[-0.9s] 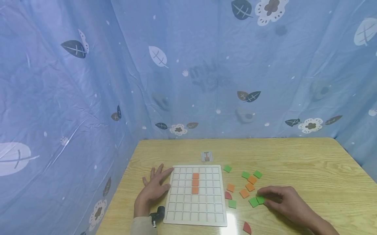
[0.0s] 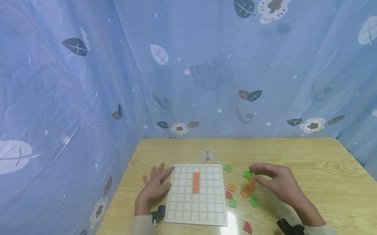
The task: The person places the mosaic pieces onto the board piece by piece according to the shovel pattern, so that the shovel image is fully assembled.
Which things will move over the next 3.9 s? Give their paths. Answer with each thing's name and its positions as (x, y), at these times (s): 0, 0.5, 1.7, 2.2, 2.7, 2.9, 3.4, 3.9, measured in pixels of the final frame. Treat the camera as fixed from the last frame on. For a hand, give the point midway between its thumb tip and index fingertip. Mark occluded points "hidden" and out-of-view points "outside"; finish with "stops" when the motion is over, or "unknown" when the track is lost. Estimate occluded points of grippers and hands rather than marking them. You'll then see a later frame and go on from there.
green square mosaic tile: (250, 174) (229, 163) (194, 159) (191, 163) (190, 167) stops
right hand: (253, 175) (232, 163) (195, 158) (192, 163) (191, 166) stops

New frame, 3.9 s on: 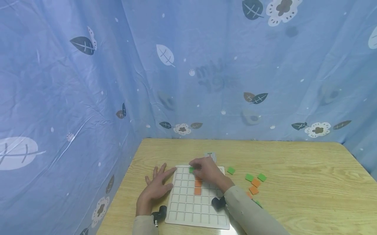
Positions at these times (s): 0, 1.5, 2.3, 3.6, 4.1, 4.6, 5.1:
right hand: (192, 169) (239, 168) (266, 176) (266, 181) (263, 177) stops

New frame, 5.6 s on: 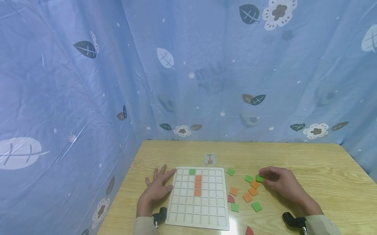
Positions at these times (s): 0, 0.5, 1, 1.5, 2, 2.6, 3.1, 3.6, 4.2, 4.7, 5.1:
green square mosaic tile: (260, 179) (259, 174) (251, 167) (237, 161) (223, 158) (212, 157) (205, 161) (201, 166) (199, 171) stops
right hand: (262, 179) (262, 174) (254, 167) (240, 162) (226, 157) (214, 157) (207, 160) (202, 166) (200, 170) stops

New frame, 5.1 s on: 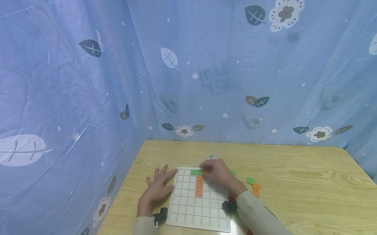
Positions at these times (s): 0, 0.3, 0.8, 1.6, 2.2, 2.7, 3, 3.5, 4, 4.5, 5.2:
right hand: (202, 172) (209, 172) (230, 173) (250, 173) (253, 175) (250, 178) (251, 178) (252, 177) stops

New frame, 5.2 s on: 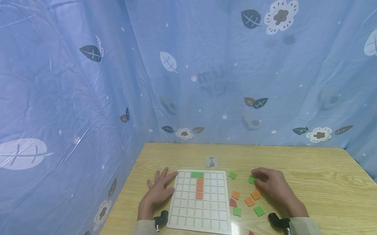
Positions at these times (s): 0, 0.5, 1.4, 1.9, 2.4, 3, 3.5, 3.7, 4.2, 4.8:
green square mosaic tile: (252, 180) (252, 180) (249, 177) (241, 170) (225, 166) (212, 168) (209, 173) stops
right hand: (254, 179) (254, 180) (253, 177) (244, 170) (228, 165) (214, 169) (210, 173) stops

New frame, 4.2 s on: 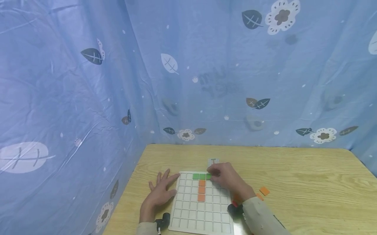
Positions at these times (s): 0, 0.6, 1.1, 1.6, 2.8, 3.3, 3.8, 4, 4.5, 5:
right hand: (210, 177) (212, 177) (228, 172) (245, 174) (270, 179) (265, 188) (266, 193) (267, 194) (266, 192) (269, 190)

